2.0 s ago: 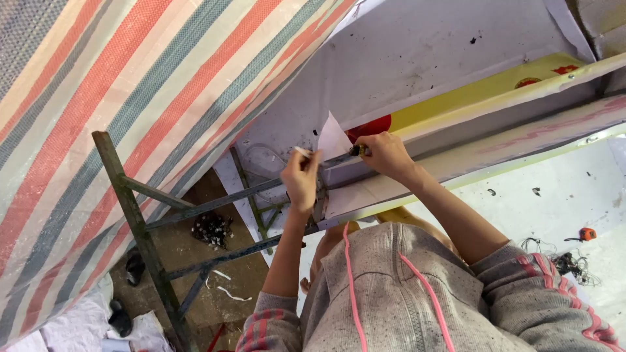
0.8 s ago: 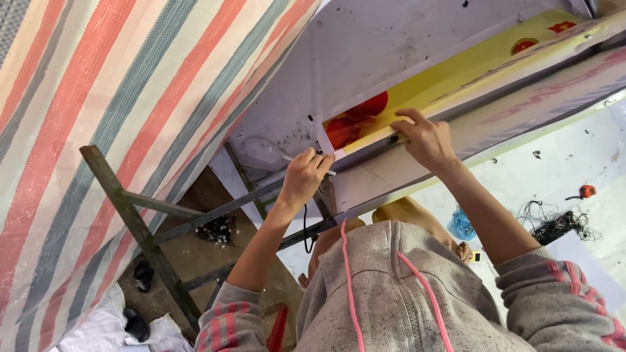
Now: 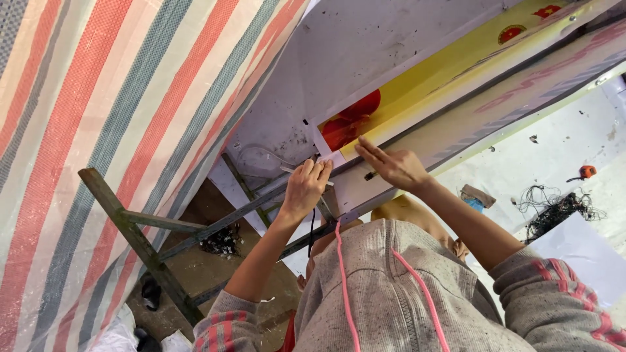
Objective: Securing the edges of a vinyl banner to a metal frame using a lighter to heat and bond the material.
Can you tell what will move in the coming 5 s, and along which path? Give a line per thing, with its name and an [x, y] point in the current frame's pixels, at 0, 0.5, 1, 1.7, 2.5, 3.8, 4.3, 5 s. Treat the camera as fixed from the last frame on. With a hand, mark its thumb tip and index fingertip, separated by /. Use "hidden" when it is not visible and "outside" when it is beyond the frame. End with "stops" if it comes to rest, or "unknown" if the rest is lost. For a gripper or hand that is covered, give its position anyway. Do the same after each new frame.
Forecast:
yellow lighter with metal top: [372, 175] [359, 183] [354, 186] [329, 141] [338, 134] hidden hidden outside
yellow and red vinyl banner: [442, 86] [443, 85] [447, 83] [445, 78] [439, 78] [461, 81] [455, 77] [473, 81]
left hand: [325, 166]/[330, 162] [326, 169]/[331, 165] [325, 168]/[320, 162] [325, 164]/[314, 161] [319, 159]/[311, 155] [313, 160]/[311, 156] [319, 157]/[313, 152] [314, 160]/[314, 149]
right hand: [376, 158]/[359, 147] [367, 166]/[347, 150] [365, 172]/[342, 154] [341, 151]/[337, 146] [352, 139]/[349, 140] unknown

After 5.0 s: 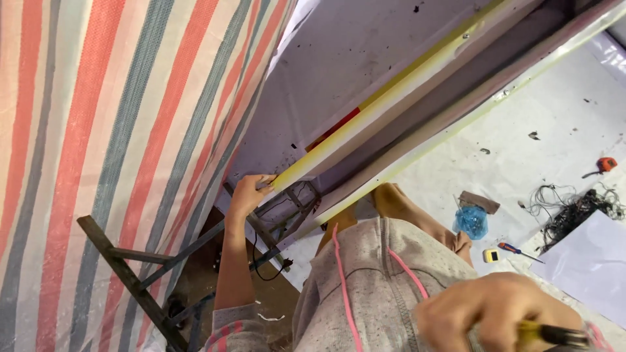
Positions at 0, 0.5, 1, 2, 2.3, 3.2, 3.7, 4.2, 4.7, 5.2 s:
yellow lighter with metal top: [548, 334] [487, 317] [462, 260] [438, 205] [438, 177] [422, 136] [412, 146] [405, 141] [409, 148] [424, 147]
translucent white glue stick: hidden hidden hidden [372, 158] [370, 148] [342, 121] [337, 124] [316, 123] [359, 141] [379, 135]
yellow and red vinyl banner: [396, 96] [388, 103] [375, 106] [426, 70] stops
left hand: [271, 189]/[272, 179] [263, 195]/[257, 193] [258, 193]/[251, 193] [377, 154]/[379, 148] [360, 149]/[360, 139] [358, 115]/[357, 110] [356, 120]/[355, 113] [289, 124]/[295, 100] [341, 144]/[352, 139] [363, 140]/[374, 139]
right hand: outside [452, 338]/[418, 341] outside [412, 212]/[408, 202] [426, 192]/[418, 185] [412, 139]/[406, 137] [405, 156]/[403, 149] [405, 144]/[396, 150] [405, 128]/[412, 159] [425, 128]/[428, 156]

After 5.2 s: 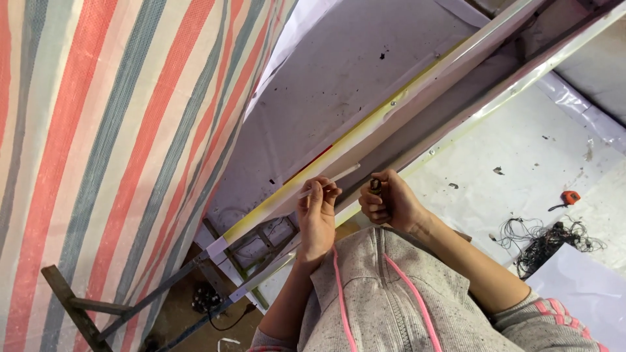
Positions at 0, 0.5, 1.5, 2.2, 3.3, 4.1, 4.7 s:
yellow lighter with metal top: [376, 189] [384, 185] [384, 185] [384, 181] stops
translucent white glue stick: [331, 180] [341, 181] [350, 182] [346, 178] [353, 178] [352, 176] [347, 177]
left hand: [316, 185]/[327, 184] [333, 188]/[338, 180] [339, 184]/[344, 180] [335, 180]/[337, 178] [345, 176]/[349, 182] [344, 175]/[349, 180] [337, 177]/[342, 182]
right hand: [375, 172]/[380, 197] [386, 168]/[387, 195] [386, 169]/[387, 193] [384, 166]/[385, 194] [389, 167]/[385, 192] [389, 167]/[384, 192] [393, 156]/[380, 184]

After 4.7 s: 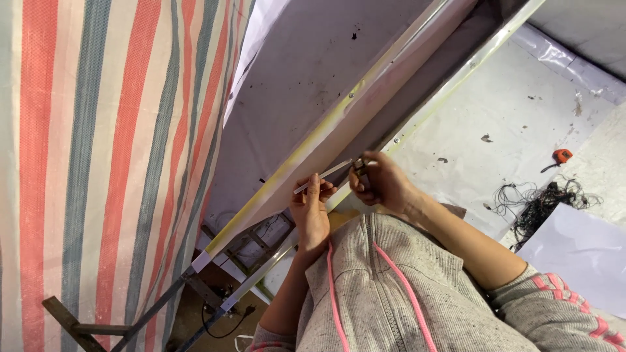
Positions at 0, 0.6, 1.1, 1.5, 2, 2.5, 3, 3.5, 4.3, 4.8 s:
yellow lighter with metal top: [361, 171] [302, 166] [294, 149] [290, 145] [293, 145] [293, 145] [294, 145] [296, 143] [301, 160] [307, 173]
translucent white glue stick: [322, 176] [266, 217] [256, 218] [253, 203] [264, 193] [258, 198] [252, 202] [247, 206] [222, 231] hidden
yellow and red vinyl banner: [335, 117] [321, 118] [324, 109] [325, 105] [326, 105] [325, 104] [324, 104] [326, 102] [309, 115] [320, 117]
left hand: [312, 177]/[318, 181] [258, 222]/[264, 223] [253, 218]/[255, 218] [255, 195]/[255, 194] [267, 188]/[268, 187] [267, 190]/[267, 190] [267, 191]/[266, 191] [252, 195]/[251, 200] [221, 218]/[226, 224] [264, 183]/[263, 179]
right hand: [364, 149]/[356, 178] [305, 156]/[288, 155] [298, 146]/[291, 148] [297, 145]/[291, 145] [299, 146]/[295, 146] [299, 146]/[295, 144] [299, 147]/[293, 145] [301, 145]/[293, 142] [304, 152]/[285, 155] [309, 167]/[282, 162]

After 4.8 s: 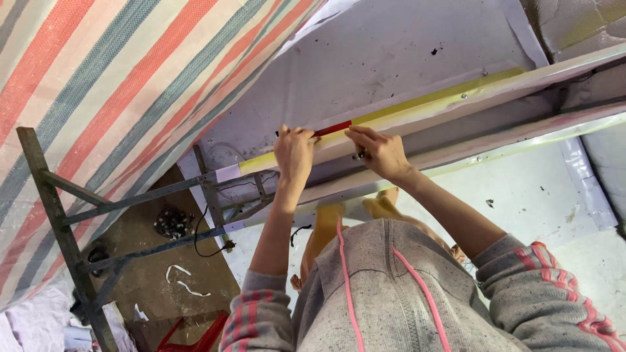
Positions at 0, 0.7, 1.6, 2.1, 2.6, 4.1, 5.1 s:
yellow lighter with metal top: [360, 154] [339, 164] [341, 163] [355, 151] [368, 118] [437, 183] [427, 190]
translucent white glue stick: hidden hidden hidden hidden hidden [321, 128] [343, 123]
yellow and red vinyl banner: [421, 110] [435, 90] [438, 97] [452, 100] [460, 100] [550, 127] [550, 127]
left hand: [313, 141]/[315, 137] [319, 137]/[321, 132] [322, 159]/[324, 153] [317, 145]/[311, 138] [350, 135]/[340, 132] [359, 148]/[349, 131] [357, 122]/[363, 108]
right hand: [363, 150]/[345, 132] [349, 152]/[332, 130] [351, 158]/[336, 133] [362, 150]/[357, 134] [361, 133]/[374, 130] [431, 186]/[427, 171] [418, 194]/[411, 182]

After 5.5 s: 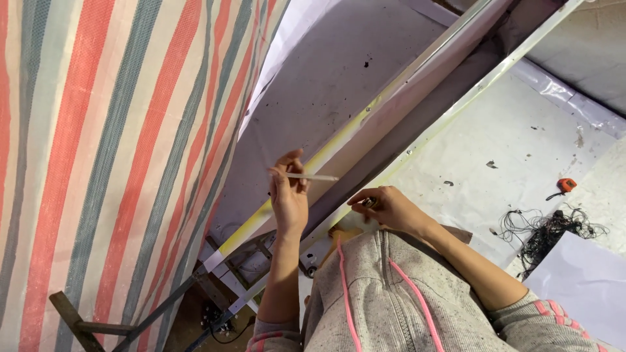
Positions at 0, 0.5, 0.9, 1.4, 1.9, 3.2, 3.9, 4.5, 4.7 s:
yellow lighter with metal top: [370, 202] [376, 186] [385, 189] [388, 185] [384, 186] [347, 135] [342, 142] [329, 157] [332, 154]
translucent white glue stick: [307, 176] [337, 172] [339, 175] [346, 177] [261, 184] hidden hidden hidden hidden
yellow and red vinyl banner: [347, 132] [347, 132] [347, 132] [347, 132] [347, 132] [297, 164] [283, 171] [276, 182] [283, 176]
left hand: [269, 170]/[300, 153] [317, 174]/[324, 166] [321, 177]/[329, 173] [330, 179]/[337, 175] [251, 192]/[253, 188] [298, 184]/[293, 179] [285, 192]/[282, 188] [247, 222]/[246, 218] [254, 220]/[253, 214]
right hand: [355, 210]/[351, 206] [366, 190]/[357, 188] [387, 173]/[383, 200] [391, 169]/[388, 193] [381, 169]/[384, 195] [329, 141]/[339, 151] [318, 148]/[326, 152] [312, 168]/[317, 167] [316, 166]/[320, 165]

